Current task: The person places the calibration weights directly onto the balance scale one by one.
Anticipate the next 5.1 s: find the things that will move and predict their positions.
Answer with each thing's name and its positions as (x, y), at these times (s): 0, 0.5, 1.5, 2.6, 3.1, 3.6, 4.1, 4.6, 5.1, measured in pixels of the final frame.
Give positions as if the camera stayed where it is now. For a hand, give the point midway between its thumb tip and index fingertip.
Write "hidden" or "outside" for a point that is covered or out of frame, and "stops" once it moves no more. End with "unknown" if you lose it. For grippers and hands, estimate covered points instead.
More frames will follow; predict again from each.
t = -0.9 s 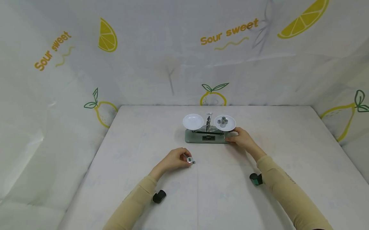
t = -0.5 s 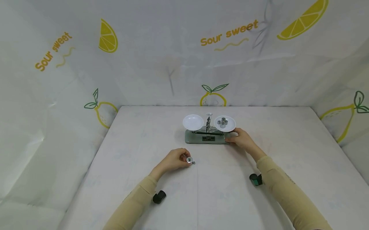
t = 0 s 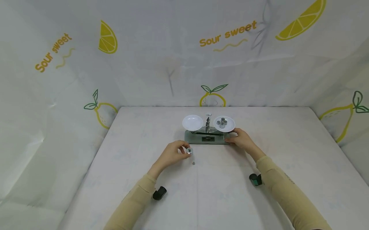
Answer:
large silver calibration weight: (189, 151) (188, 131) (192, 118) stops
tiny silver calibration weight: (194, 163) (194, 163) (194, 163) (194, 163) (194, 163) (194, 163) (193, 163) (192, 156) (189, 145)
left hand: (194, 153) (193, 133) (197, 119) (193, 123) (199, 150) (196, 161) (198, 164) (197, 156) (195, 145)

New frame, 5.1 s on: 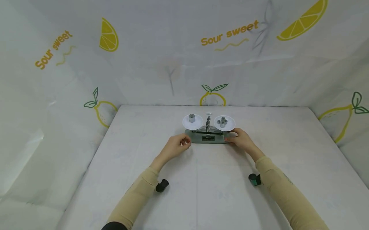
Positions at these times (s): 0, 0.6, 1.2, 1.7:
tiny silver calibration weight: (189, 144) (188, 129) (189, 121) (191, 122)
left hand: (195, 144) (192, 129) (193, 123) (195, 123)

